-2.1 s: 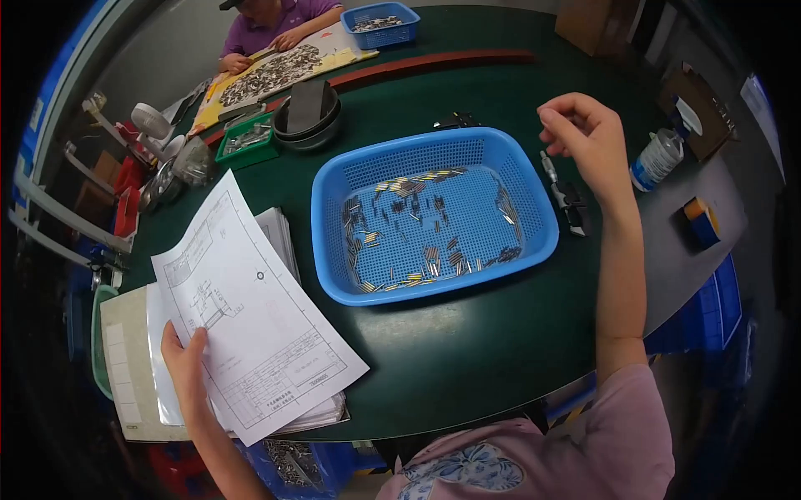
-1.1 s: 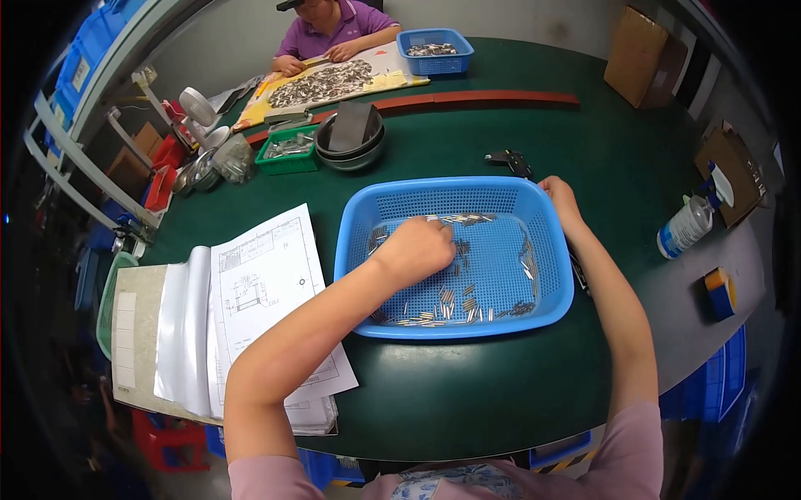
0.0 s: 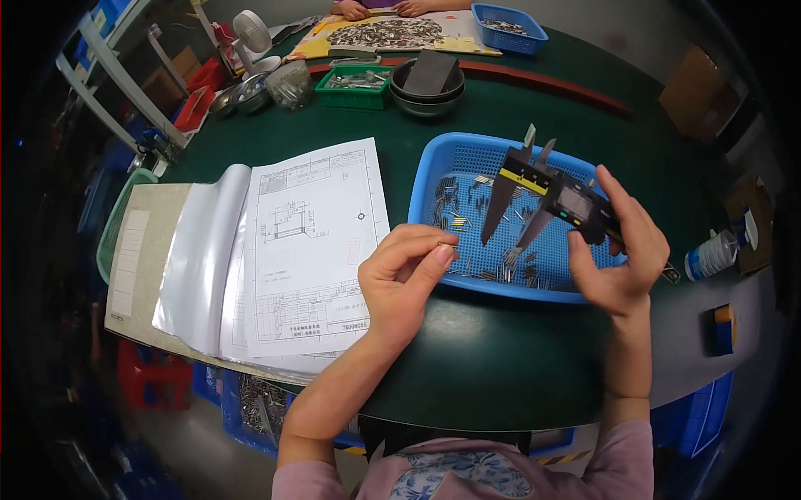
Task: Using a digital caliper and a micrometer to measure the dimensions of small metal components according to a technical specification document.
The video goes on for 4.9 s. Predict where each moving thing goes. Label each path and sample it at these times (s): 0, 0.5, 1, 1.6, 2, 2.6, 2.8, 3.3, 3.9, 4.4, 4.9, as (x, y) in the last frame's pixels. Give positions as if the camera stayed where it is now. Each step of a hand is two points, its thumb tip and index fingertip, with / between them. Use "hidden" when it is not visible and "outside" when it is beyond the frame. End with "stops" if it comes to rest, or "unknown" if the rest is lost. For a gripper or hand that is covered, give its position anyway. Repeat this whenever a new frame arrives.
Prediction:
digital caliper: (579, 210) (538, 210) (532, 211) (524, 214) (517, 213) (524, 211) (523, 211) (537, 204) (540, 201) (572, 204) (484, 280)
small metal pin: (451, 246) (446, 255) (440, 256) (445, 258) (439, 254) (442, 254) (444, 254) (462, 249) (464, 243) (442, 234) (407, 232)
left hand: (445, 251)/(451, 239) (442, 261)/(450, 245) (436, 266)/(445, 249) (437, 268)/(443, 256) (431, 261)/(431, 246) (433, 261)/(435, 247) (436, 262)/(437, 245) (455, 257)/(453, 244) (458, 254)/(457, 240) (437, 241)/(441, 234) (399, 233)/(401, 227)
right hand: (580, 236)/(602, 172) (550, 241)/(562, 184) (541, 243)/(558, 203) (538, 246)/(567, 224) (535, 246)/(563, 223) (537, 240)/(561, 221) (538, 240)/(566, 223) (543, 240)/(560, 220) (547, 232)/(560, 213) (575, 232)/(582, 199) (503, 290)/(547, 266)

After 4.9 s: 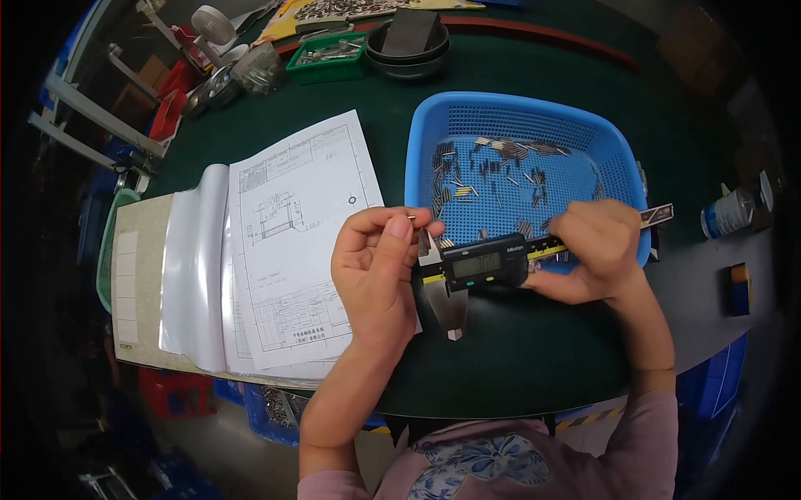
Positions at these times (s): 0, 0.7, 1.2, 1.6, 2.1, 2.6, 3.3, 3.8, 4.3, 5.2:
digital caliper: (501, 260) (499, 259) (498, 257) (494, 261) (500, 260) (515, 249) (503, 253) (499, 256) stops
small metal pin: (407, 217) (414, 220) (413, 221) (414, 220) (407, 216) (432, 216) (418, 215) stops
left hand: (398, 221)/(399, 212) (404, 224)/(407, 215) (406, 225)/(408, 216) (404, 226)/(406, 215) (398, 220)/(404, 207) (432, 227)/(428, 196) (406, 219)/(412, 209) (407, 224)/(410, 212) unknown

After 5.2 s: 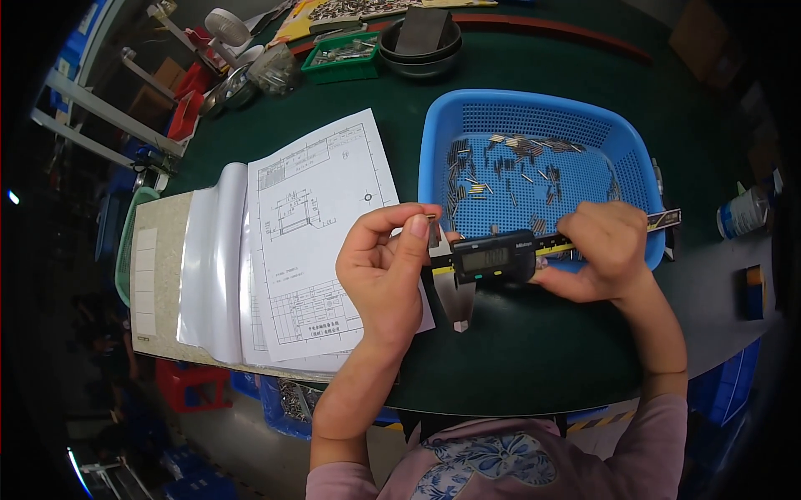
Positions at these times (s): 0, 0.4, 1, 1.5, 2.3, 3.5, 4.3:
digital caliper: (508, 255) (509, 254) (506, 253) (518, 250) (527, 251) (571, 182) (533, 209)
small metal pin: (428, 216) (431, 215) (435, 214) (439, 213) (441, 207) (475, 214) (461, 275)
right hand: (531, 270)/(574, 238) (534, 271)/(570, 236) (539, 267)/(568, 236) (539, 267)/(573, 232) (542, 270)/(579, 230) (579, 229)/(589, 190) (554, 236)/(593, 213)

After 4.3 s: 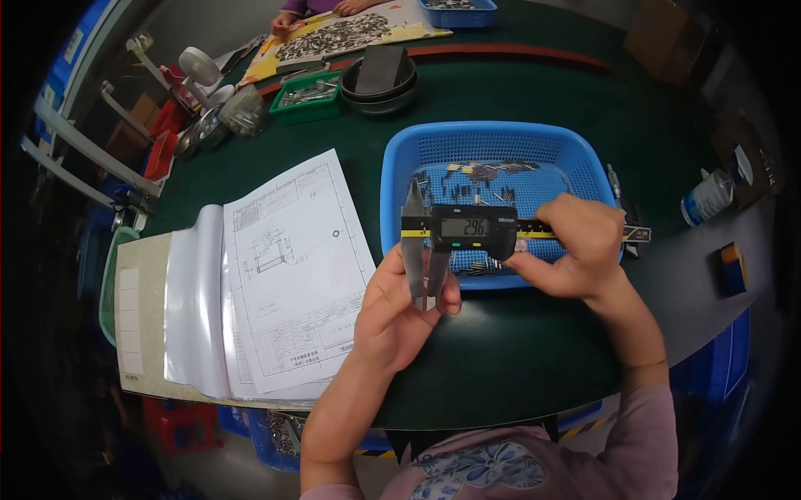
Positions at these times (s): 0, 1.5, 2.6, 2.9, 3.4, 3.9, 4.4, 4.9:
digital caliper: (488, 230) (513, 205) (498, 205) (502, 217) (498, 236) (499, 226) (573, 135) (586, 148)
small metal pin: (424, 297) (455, 281) hidden hidden hidden hidden hidden hidden
small metal pin: hidden hidden hidden hidden hidden hidden (519, 216) (530, 238)
left hand: (404, 279)/(427, 252) (432, 255)/(455, 250) (309, 86)/(307, 80) (312, 45)/(306, 43) (325, 33)/(322, 29) (320, 9)/(320, 12) (526, 213)/(509, 205) (532, 236)/(519, 239)
right hand: (510, 252)/(545, 226) (526, 239)/(552, 213) (511, 228)/(534, 212) (516, 235)/(535, 219) (517, 252)/(539, 232) (517, 247)/(538, 230) (548, 219)/(533, 214) (558, 225)/(539, 231)

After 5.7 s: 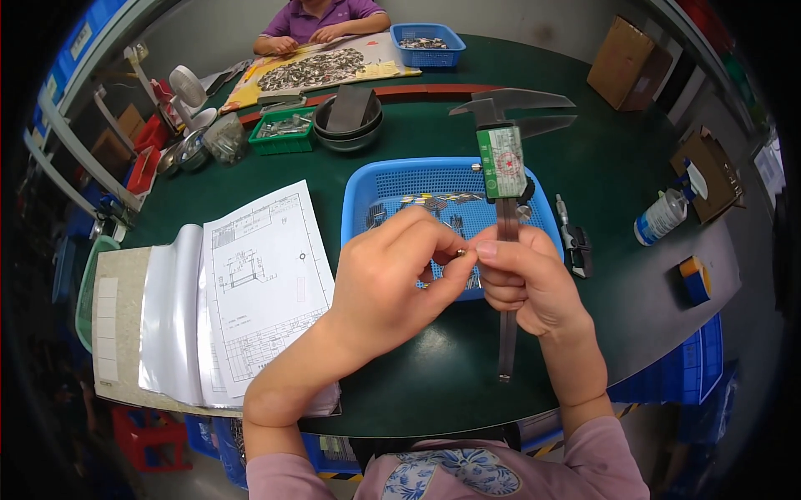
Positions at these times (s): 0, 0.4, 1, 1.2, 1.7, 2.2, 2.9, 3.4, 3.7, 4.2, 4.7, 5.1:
digital caliper: (504, 182) (533, 178) (519, 181) (516, 177) (503, 188) (429, 227) (433, 219) (431, 247) (427, 248) (429, 246) (423, 249) (422, 245)
small metal pin: (462, 252) (470, 253) (465, 251) (470, 254) (376, 270) (332, 277) (365, 291) (361, 292) stops
left hand: (466, 257)/(453, 252) (450, 234)/(474, 254) (446, 233)/(468, 258) (451, 234)/(468, 253) (369, 263)/(376, 257) (320, 277)/(330, 271) (360, 295)/(360, 282) unknown
right hand: (487, 243)/(481, 252) (498, 250)/(493, 255) (489, 253)/(486, 259) (491, 253)/(487, 254) (499, 246)/(517, 224) (437, 251)/(468, 228) (446, 252)/(466, 223) (457, 261)/(445, 209) (452, 263)/(440, 212) (449, 263)/(444, 214) (448, 268)/(459, 239) (445, 267)/(449, 233)

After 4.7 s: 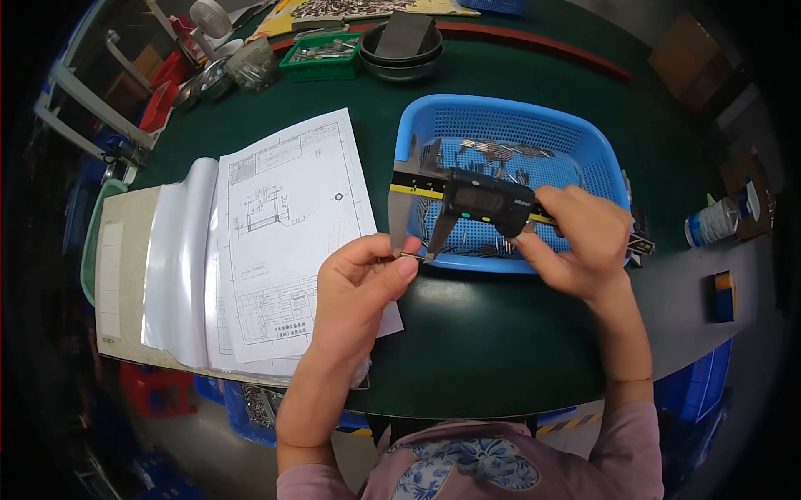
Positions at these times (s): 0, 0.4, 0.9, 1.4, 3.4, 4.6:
digital caliper: (496, 205) (495, 200) (491, 202) (485, 200) (502, 177) (505, 180)
small metal pin: (412, 255) (409, 250) (405, 253) (406, 247) (424, 241) (426, 238)
left hand: (411, 262)/(414, 245) (406, 255)/(409, 244) (406, 259)/(405, 241) (408, 253)/(410, 241) (426, 246)/(430, 232) (423, 244)/(429, 227)
right hand: (521, 233)/(541, 201) (519, 231)/(531, 191) (515, 231)/(537, 204) (512, 230)/(528, 198) (523, 204)/(527, 177) (522, 208)/(528, 180)

